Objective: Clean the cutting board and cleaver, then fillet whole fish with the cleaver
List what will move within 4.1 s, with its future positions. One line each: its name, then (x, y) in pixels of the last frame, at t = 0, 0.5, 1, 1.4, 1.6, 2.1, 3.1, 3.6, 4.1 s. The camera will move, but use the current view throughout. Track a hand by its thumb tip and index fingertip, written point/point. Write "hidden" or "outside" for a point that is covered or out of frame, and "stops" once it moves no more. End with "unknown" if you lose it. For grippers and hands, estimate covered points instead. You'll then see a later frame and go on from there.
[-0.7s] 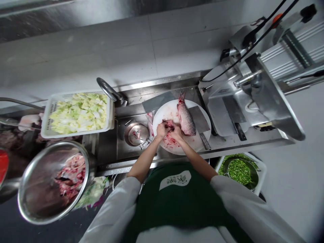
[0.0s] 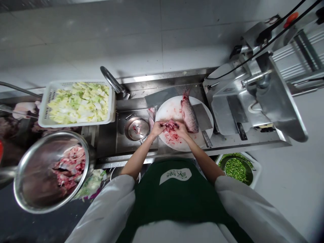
fish head: (171, 126) (170, 127) (166, 121) (167, 123) (165, 122) (165, 125) (163, 128) stops
steel-handled cleaver: (203, 120) (203, 120) (203, 120) (205, 119) (212, 124) (182, 130) (170, 124) (181, 130) (169, 122)
small bloody fish scrap: hidden hidden hidden hidden hidden hidden (116, 231) outside outside
left hand: (167, 126)/(168, 126) (171, 128)/(170, 127) (164, 129)/(167, 124) (167, 132)/(167, 126) (167, 122)/(166, 121) (160, 123)/(158, 121) (116, 226)/(119, 220) outside/(121, 239) outside
right hand: (175, 128)/(172, 123) (174, 128)/(170, 126) (203, 140)/(207, 131) (208, 138)/(210, 131) (211, 142)/(211, 141) (189, 148)/(189, 148) (174, 139)/(175, 135) (185, 150)/(187, 148) (174, 143)/(179, 138)

